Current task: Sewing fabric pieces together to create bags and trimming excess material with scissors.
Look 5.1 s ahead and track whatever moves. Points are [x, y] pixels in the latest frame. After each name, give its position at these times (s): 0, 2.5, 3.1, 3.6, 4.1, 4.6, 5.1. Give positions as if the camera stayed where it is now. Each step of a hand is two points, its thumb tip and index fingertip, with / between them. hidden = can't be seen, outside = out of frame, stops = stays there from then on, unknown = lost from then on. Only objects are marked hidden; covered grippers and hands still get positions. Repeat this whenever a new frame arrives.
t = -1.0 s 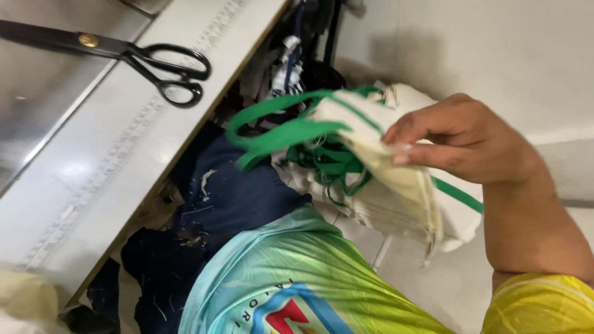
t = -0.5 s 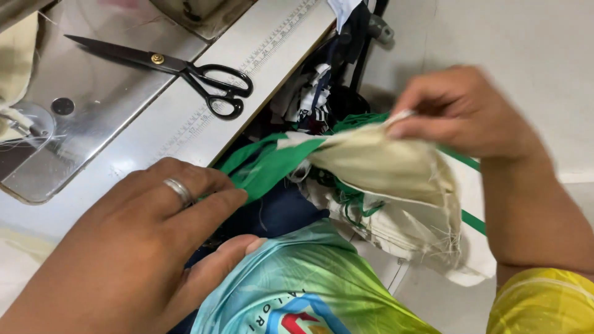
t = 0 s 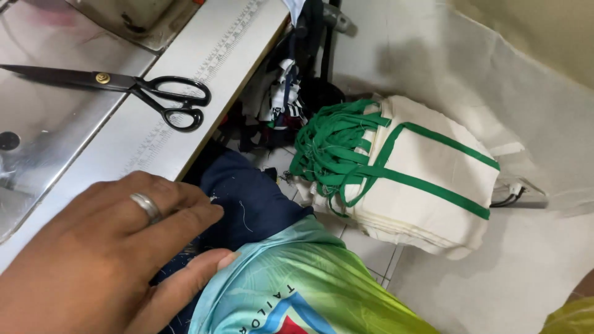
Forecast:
cream and white bag with green handles: [538, 37] outside outside outside outside outside outside
right hand: [515, 127]/[553, 112] outside [26, 246]/[16, 224] [16, 253]/outside [20, 260]/outside [12, 273]/outside [32, 257]/outside

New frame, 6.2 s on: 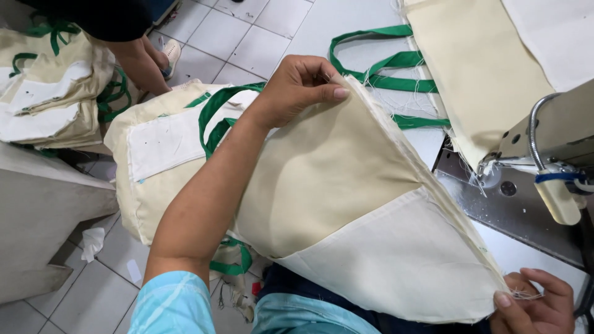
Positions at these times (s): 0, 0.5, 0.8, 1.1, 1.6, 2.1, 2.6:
cream and white bag with green handles: [357, 204] [358, 201] [318, 145] [326, 186] [350, 186] [347, 183] [350, 177]
left hand: [346, 94]/[342, 90] [342, 90]/[328, 101] [383, 27]/[353, 43] [468, 182]/[460, 178] [454, 222]/[462, 202] [458, 229]/[473, 193] [455, 228]/[472, 192]
right hand: [497, 292]/[525, 273] [499, 298]/[526, 285] [360, 302]/[374, 266] [335, 326]/[326, 311] [486, 236]/[483, 225] [464, 222]/[482, 182] [461, 220]/[491, 177]

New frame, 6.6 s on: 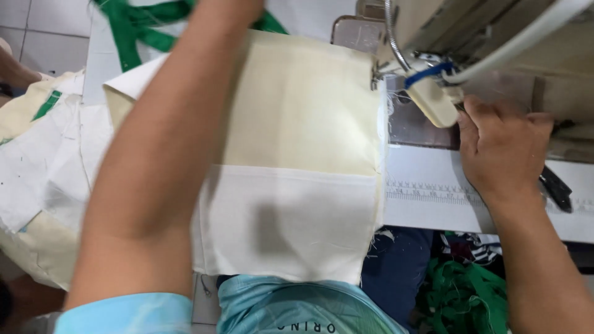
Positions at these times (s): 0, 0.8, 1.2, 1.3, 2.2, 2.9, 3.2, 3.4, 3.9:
cream and white bag with green handles: [265, 153] [236, 141] [247, 133] [248, 141] [250, 150] [244, 154] [246, 150] [245, 149] [245, 130]
black tailor's scissors: [549, 181] [514, 165] stops
left hand: [332, 25]/[306, 4] [352, 219]/[324, 189] [332, 194]/[310, 207] [345, 218]/[342, 212] [340, 222]/[324, 226] [354, 233]/[348, 215] [356, 225]/[350, 217] [359, 220]/[350, 217] [353, 188]/[350, 185]
right hand: [465, 118]/[466, 107] [320, 248]/[322, 241] [327, 251]/[330, 252] [320, 251]/[330, 253] [348, 213]/[357, 187] [357, 212]/[355, 204] [364, 210]/[361, 211] [360, 211]/[360, 208] [362, 195]/[366, 185]

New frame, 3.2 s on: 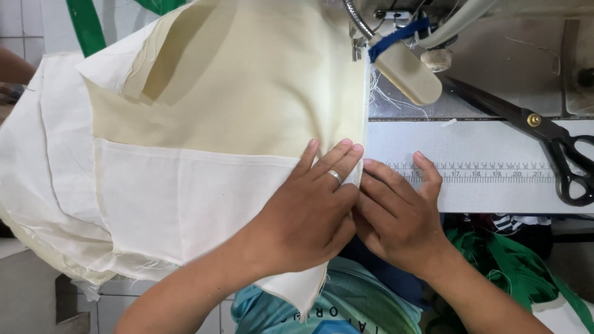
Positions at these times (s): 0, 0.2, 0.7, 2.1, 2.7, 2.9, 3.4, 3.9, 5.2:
cream and white bag with green handles: [218, 144] [218, 142] [217, 121] [215, 110] [217, 103] [210, 95] [209, 93] [211, 81] [202, 66]
left hand: [348, 215]/[343, 206] [352, 210]/[342, 206] [343, 173]/[341, 170] [331, 188]/[331, 137] [350, 203]/[337, 180] [347, 202]/[339, 174] [362, 145]/[356, 81] [358, 132]/[357, 66] [350, 125]/[352, 58]
right hand: [357, 197]/[355, 197] [355, 198]/[354, 194] [357, 178]/[360, 168] [342, 210]/[338, 216] [351, 202]/[346, 208] [357, 195]/[353, 203] [359, 192]/[358, 199] [361, 172]/[358, 178] unknown

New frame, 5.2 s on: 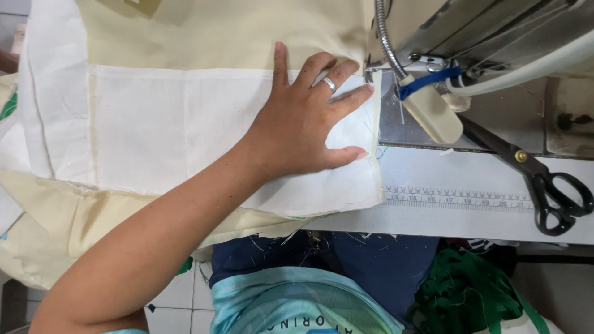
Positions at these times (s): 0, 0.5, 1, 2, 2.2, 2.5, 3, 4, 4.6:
cream and white bag with green handles: [218, 83] [219, 87] [220, 99] [221, 78] [219, 78] [215, 90] [225, 116] [243, 117] [242, 115]
left hand: [361, 154]/[368, 90] [364, 154]/[369, 89] [362, 181]/[366, 104] [367, 155]/[361, 78] [366, 151]/[361, 71] [354, 183]/[356, 99] [364, 299]/[358, 268] [351, 255]/[388, 206] [333, 198]/[347, 197]

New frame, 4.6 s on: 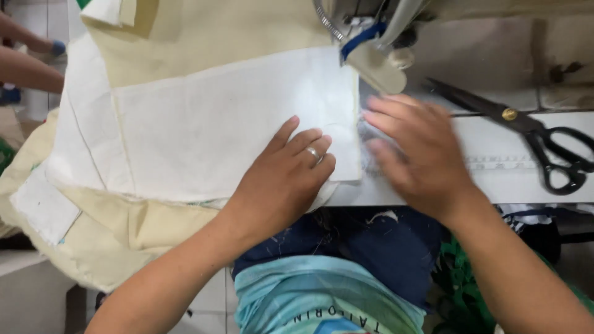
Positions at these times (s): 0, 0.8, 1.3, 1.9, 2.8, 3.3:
cream and white bag with green handles: [218, 97] [217, 97] [218, 95] [215, 95] [210, 87] [208, 90]
left hand: [310, 165]/[323, 164] [311, 167]/[315, 174] [300, 161]/[309, 169] [326, 173]/[327, 174] [326, 140]/[337, 132] [315, 145]/[334, 137]
right hand: [373, 142]/[365, 118] [375, 134]/[379, 106] [318, 195]/[307, 195] [337, 201]/[327, 203] [339, 177]/[332, 180] [339, 176]/[334, 181]

